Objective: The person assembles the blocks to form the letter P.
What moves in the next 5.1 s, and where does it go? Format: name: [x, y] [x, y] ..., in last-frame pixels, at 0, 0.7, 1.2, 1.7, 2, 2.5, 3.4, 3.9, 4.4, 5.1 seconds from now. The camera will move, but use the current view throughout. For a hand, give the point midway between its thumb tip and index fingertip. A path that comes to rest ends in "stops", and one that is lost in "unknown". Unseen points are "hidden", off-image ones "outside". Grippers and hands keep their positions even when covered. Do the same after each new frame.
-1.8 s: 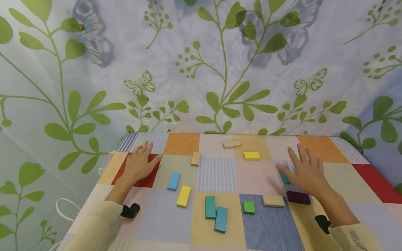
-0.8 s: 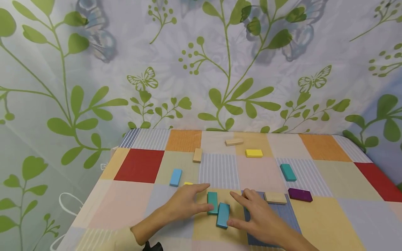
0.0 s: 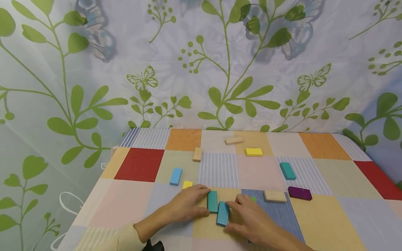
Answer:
turquoise blue block: [223, 213] [222, 215] [222, 226] [218, 230] stops
yellow block: [188, 184] [188, 184] [188, 184] [188, 184] [188, 184] [188, 184] [188, 184] [188, 184] [188, 193] [189, 190]
left hand: [214, 202] [214, 201] [215, 199] [219, 197] [219, 199] [219, 202] [220, 202] [215, 196] [192, 191] [190, 190]
right hand: [227, 217] [227, 218] [226, 229] [222, 234] [223, 232] [223, 233] [222, 218] [220, 221] stops

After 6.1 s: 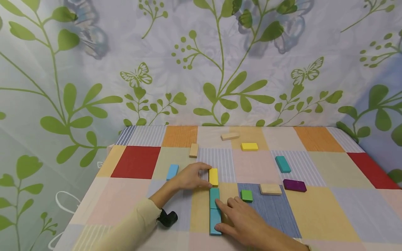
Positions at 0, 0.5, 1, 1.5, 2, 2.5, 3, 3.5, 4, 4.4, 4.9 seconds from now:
light blue block: [172, 172] [172, 172] [172, 172] [172, 172] [172, 172] [172, 172] [172, 172] [173, 171] [198, 159] [214, 161] [214, 163]
left hand: [216, 177] [216, 176] [216, 177] [216, 177] [215, 176] [185, 159] [175, 170] [176, 171] [201, 160] [217, 162] [217, 161]

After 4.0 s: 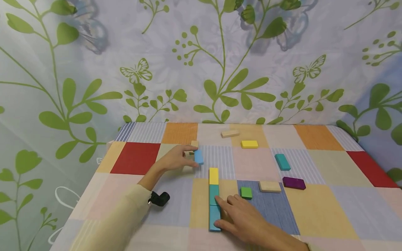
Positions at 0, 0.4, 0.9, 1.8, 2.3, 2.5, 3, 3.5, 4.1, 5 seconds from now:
light blue block: [199, 157] [214, 159] stops
plain wooden block: [194, 144] [194, 144] [194, 144] [194, 144] [194, 144] [194, 145] [194, 145] [201, 146] [211, 146] [213, 146]
left hand: [201, 157] [217, 159] [217, 159] [216, 158] [212, 151] [202, 143] [195, 147] [201, 146] [212, 147] [214, 146]

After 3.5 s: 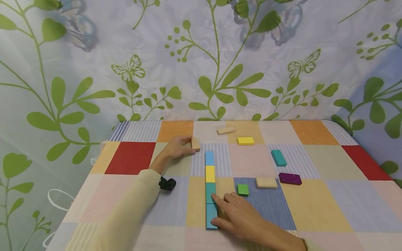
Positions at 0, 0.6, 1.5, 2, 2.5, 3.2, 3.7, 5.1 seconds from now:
plain wooden block: [195, 144] [206, 145] stops
left hand: [197, 144] [207, 145] [210, 143] unknown
right hand: [213, 209] [214, 209] [213, 208] [213, 209] [214, 208] [214, 209] [214, 206] [227, 128]

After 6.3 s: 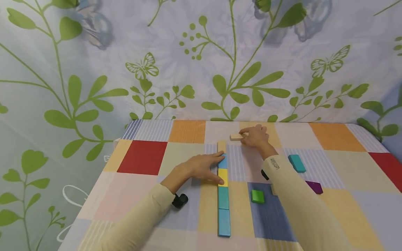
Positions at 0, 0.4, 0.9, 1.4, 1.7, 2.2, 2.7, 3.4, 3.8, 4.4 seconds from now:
yellow block: [264, 144] [264, 144] [264, 144] [264, 144] [264, 144] [259, 143] [260, 144] [252, 142] stops
right hand: [244, 137] [240, 140] [239, 139] [243, 136] [255, 134] [265, 142] [266, 146] [258, 143] stops

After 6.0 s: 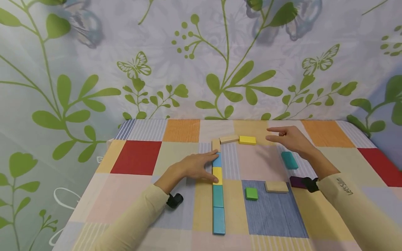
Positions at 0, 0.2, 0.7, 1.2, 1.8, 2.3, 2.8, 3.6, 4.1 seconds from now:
teal block: [290, 160] [290, 160] [289, 160] [285, 158] [266, 149] [261, 148] stops
right hand: [270, 134] [281, 141] [292, 157] [287, 156] [268, 149] [263, 147] [264, 146] [286, 162] [301, 180]

